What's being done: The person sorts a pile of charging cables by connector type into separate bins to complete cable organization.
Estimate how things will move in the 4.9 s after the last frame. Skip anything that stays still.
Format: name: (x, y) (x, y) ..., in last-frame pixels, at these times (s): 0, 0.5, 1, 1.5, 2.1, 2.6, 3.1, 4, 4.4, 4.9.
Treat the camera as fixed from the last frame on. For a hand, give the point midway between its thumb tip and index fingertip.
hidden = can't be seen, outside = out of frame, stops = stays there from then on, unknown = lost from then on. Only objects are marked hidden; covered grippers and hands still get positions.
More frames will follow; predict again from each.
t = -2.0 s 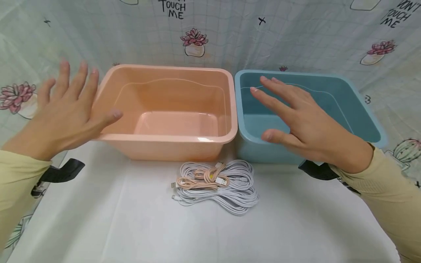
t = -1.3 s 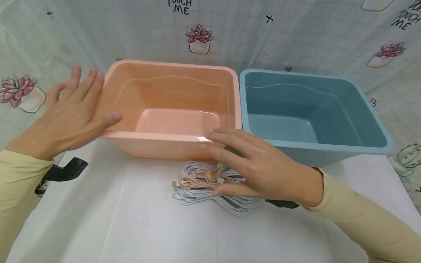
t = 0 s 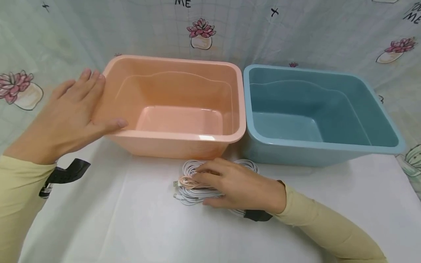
small coiled peach charging cable: (217, 173) (217, 173) (217, 173) (216, 172) (215, 172) (212, 171) (211, 172) (211, 175) (210, 177) (208, 180)
left hand: (109, 96) (113, 103) stops
right hand: (196, 193) (203, 185) (209, 181) (216, 175) (215, 170) (214, 170) (214, 170) (213, 176) (212, 178) (211, 179)

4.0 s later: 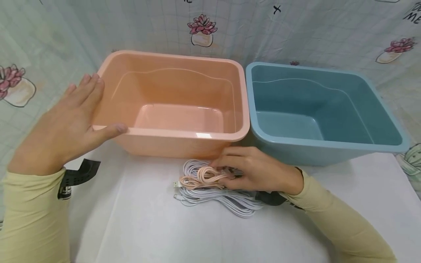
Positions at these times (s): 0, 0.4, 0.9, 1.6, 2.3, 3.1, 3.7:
small coiled peach charging cable: (214, 175) (214, 177) (212, 179) (209, 169) (208, 126) (195, 80) (184, 68)
right hand: (216, 176) (215, 178) (215, 179) (213, 168) (211, 127) (195, 82) (184, 69)

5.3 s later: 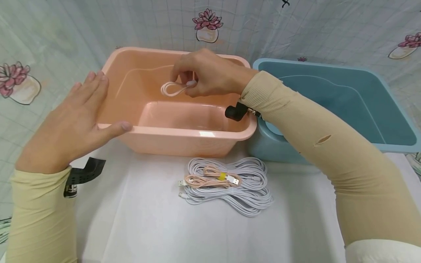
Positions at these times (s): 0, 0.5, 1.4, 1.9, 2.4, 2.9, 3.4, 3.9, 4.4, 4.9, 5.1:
small coiled peach charging cable: (178, 88) (180, 87) (187, 116) stops
right hand: (179, 86) (181, 86) (178, 81) (176, 83) (175, 86) (182, 108) (187, 152) (191, 189) (193, 195) (194, 199) (195, 200)

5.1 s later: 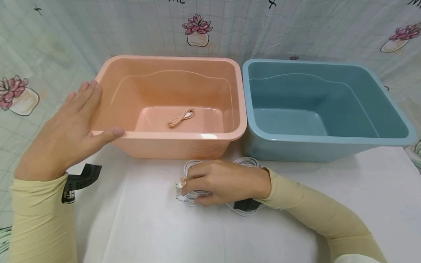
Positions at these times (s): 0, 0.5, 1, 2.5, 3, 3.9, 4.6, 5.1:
right hand: (188, 200) (189, 195) (189, 191) (193, 184) (193, 184) (193, 183) (193, 179) (192, 180)

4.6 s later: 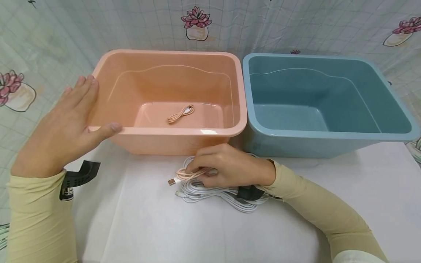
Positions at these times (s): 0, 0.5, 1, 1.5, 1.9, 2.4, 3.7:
peach cable with white USB plug: (191, 174) (190, 175) (184, 174) (177, 170) (172, 157) (169, 109) (169, 48)
right hand: (192, 176) (192, 177) (186, 177) (181, 174) (177, 159) (175, 112) (167, 47)

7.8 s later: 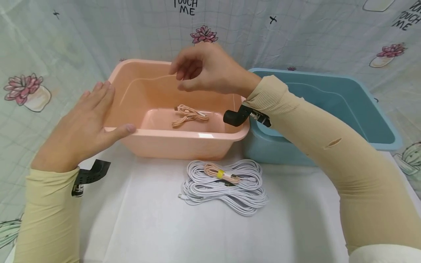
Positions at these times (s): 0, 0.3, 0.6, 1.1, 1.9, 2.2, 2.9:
right hand: (173, 81) (170, 87) (171, 103) (182, 129) (206, 168) (213, 179) (220, 176)

